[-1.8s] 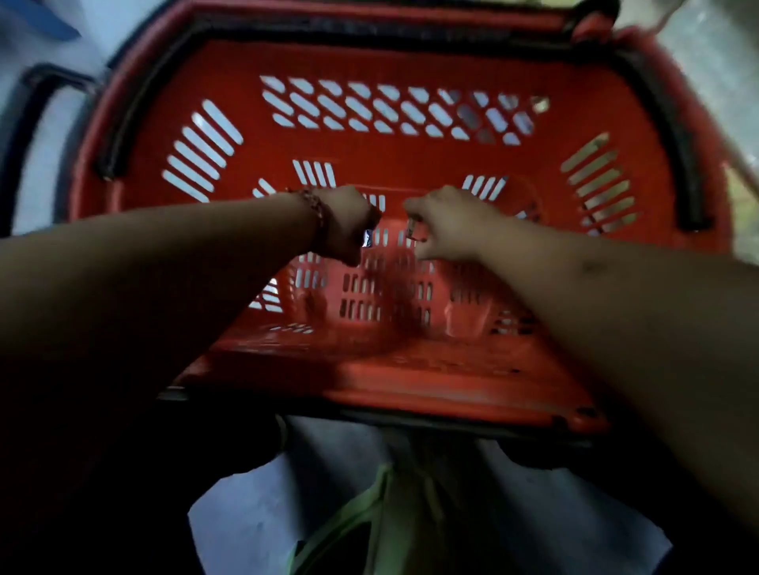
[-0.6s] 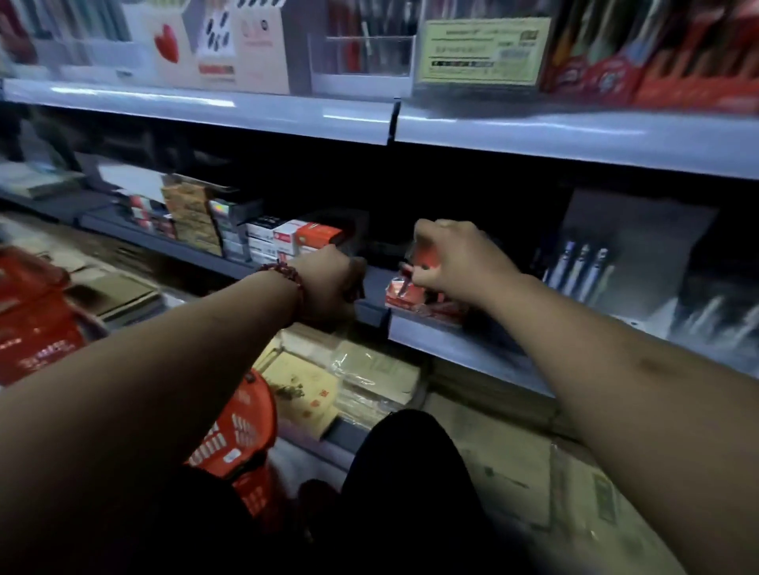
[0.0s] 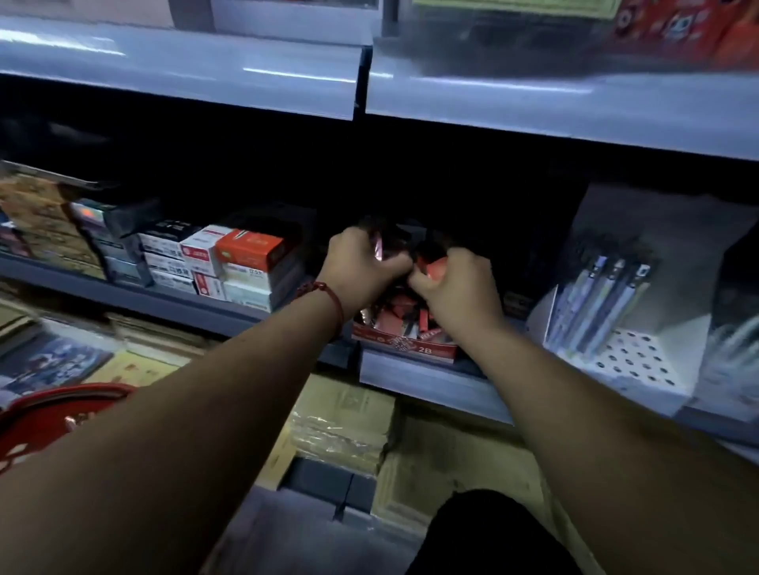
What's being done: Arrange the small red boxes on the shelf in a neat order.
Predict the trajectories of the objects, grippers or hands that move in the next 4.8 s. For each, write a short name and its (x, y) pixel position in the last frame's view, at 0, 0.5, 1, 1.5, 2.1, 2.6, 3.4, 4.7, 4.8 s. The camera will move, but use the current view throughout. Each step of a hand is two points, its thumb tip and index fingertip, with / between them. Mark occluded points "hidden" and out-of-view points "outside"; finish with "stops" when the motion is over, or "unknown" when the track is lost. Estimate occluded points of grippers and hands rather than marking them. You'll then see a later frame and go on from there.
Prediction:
handful of small red eraser boxes: (378, 249) (390, 283) (395, 291) (393, 287) (387, 295) (407, 299) hidden hidden hidden
handful of small red eraser boxes: (432, 270) (424, 287) (434, 295) (422, 288) (431, 301) (448, 305) hidden hidden hidden
small red eraser box: hidden hidden hidden hidden hidden hidden (438, 323) (427, 334) (426, 335)
left hand: (406, 255)/(388, 264) (407, 300)/(402, 271) (419, 309)/(402, 272) (425, 317)/(399, 269) (413, 335)/(387, 261) (425, 328)/(387, 274) (380, 290)/(384, 293) (398, 312)/(401, 287) (395, 307)/(398, 288)
right hand: (409, 268)/(429, 275) (405, 277)/(425, 264) (417, 296)/(441, 264) (404, 285)/(434, 267) (415, 307)/(457, 265) (446, 306)/(490, 270) (401, 307)/(407, 298) (417, 325)/(428, 327) (416, 332)/(426, 332)

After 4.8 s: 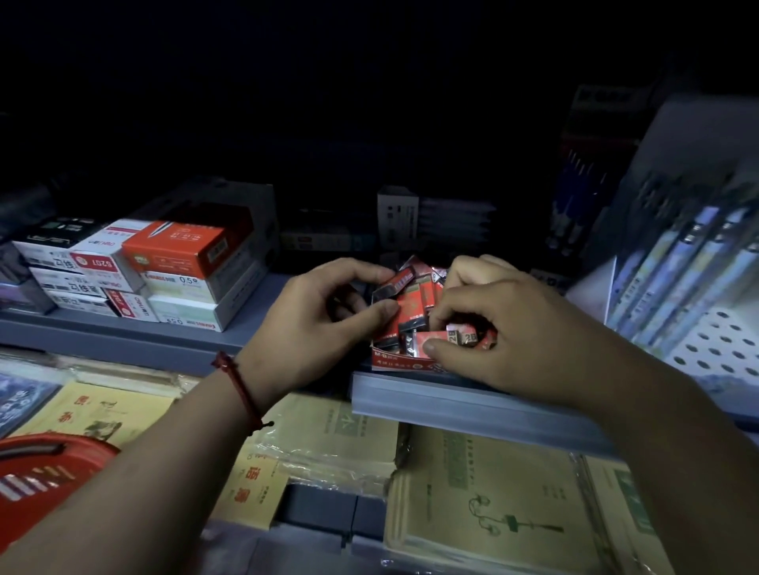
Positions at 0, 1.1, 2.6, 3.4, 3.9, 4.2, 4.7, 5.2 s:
small red eraser box: (436, 343) (456, 327) (456, 327) (456, 327) (455, 326) (466, 276) hidden hidden
small red eraser box: hidden (412, 309) (412, 309) (412, 309) (410, 302) (405, 260) hidden hidden
left hand: (390, 309)/(392, 282) (387, 262)/(389, 246) (340, 266)/(342, 247) (404, 275)/(406, 245) (424, 327)/(412, 275) (417, 270)/(396, 228) (414, 260)/(412, 244) (396, 253)/(394, 249)
right hand: (425, 344)/(439, 341) (459, 261)/(461, 272) (464, 261)/(460, 271) (480, 272)/(483, 262) (447, 328)/(444, 306) (468, 262)/(481, 258) (488, 251)/(496, 288) (477, 246)/(482, 258)

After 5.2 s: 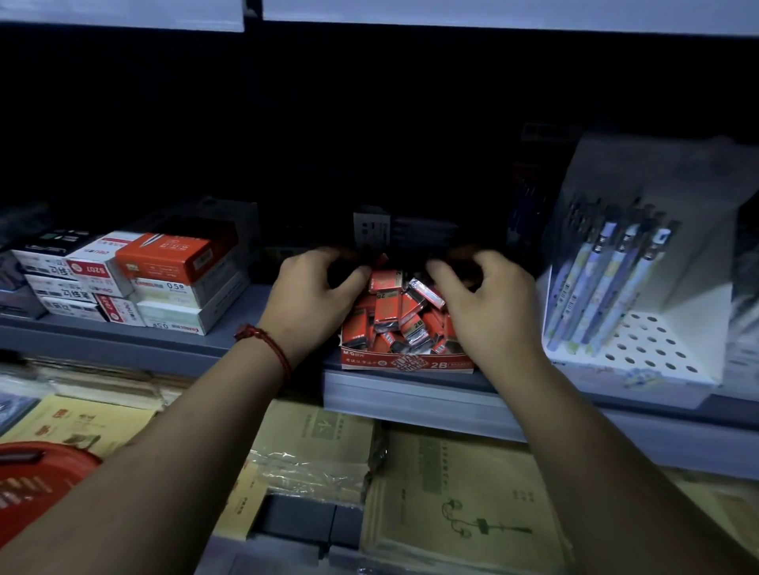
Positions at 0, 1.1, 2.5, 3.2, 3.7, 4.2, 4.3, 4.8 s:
left hand: (366, 264)/(365, 261) (391, 318)/(383, 279) (361, 321)/(352, 286) (354, 334)/(351, 288) (325, 281)/(338, 287) (344, 308)/(356, 304) (354, 320)/(362, 309) (358, 328)/(359, 327)
right hand: (435, 257)/(441, 268) (447, 267)/(452, 284) (414, 298)/(440, 270) (377, 324)/(372, 306) (401, 312)/(386, 327) (359, 337)/(358, 313) (353, 340)/(354, 316) (373, 333)/(380, 329)

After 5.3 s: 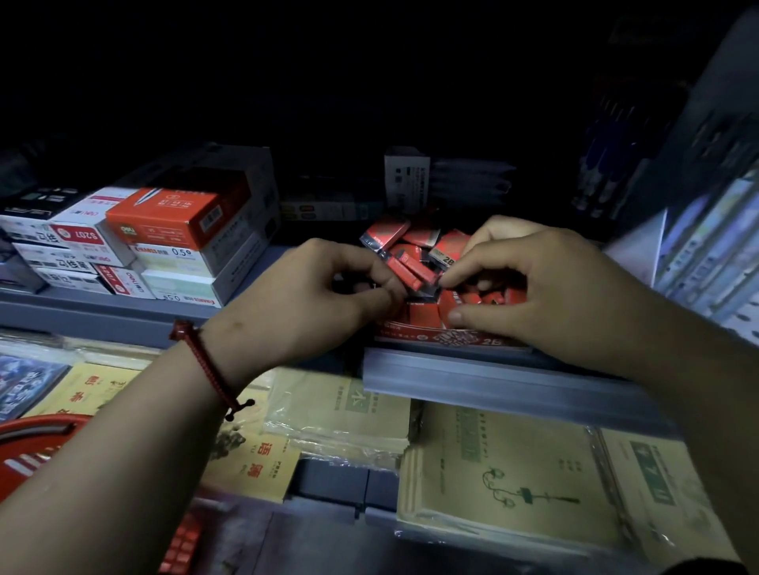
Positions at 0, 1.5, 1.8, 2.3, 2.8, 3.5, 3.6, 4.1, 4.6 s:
small red eraser box: hidden hidden hidden hidden hidden hidden hidden (557, 295) (453, 272)
small red eraser box: hidden hidden hidden hidden (512, 292) (486, 295) stops
left hand: (396, 291)/(402, 300) (427, 302)/(459, 297) (428, 305)/(471, 290) (446, 299)/(490, 305) (448, 305)/(484, 311) (402, 304)/(427, 303) (393, 298)/(418, 294) (382, 277)/(398, 262) (427, 276)/(427, 242)
right hand: (446, 319)/(441, 291) (467, 326)/(456, 296) (478, 296)/(457, 285) (484, 277)/(471, 274) (509, 253)/(486, 257) (573, 347)/(566, 361) (575, 336)/(552, 339) (569, 299)/(552, 295) (447, 301)/(452, 250)

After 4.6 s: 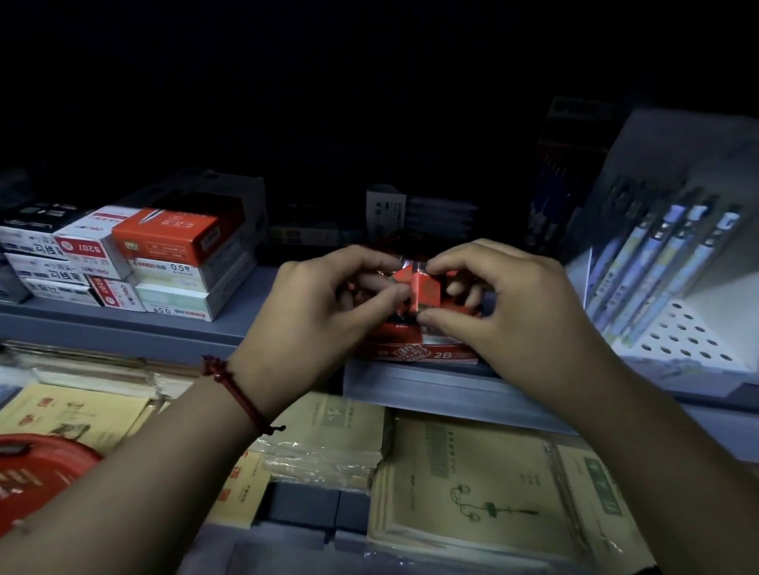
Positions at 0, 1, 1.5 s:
left hand: (403, 294)/(403, 266) (390, 287)/(396, 266) (386, 284)/(394, 257)
right hand: (420, 316)/(425, 273) (428, 271)/(420, 240) (455, 319)/(440, 298)

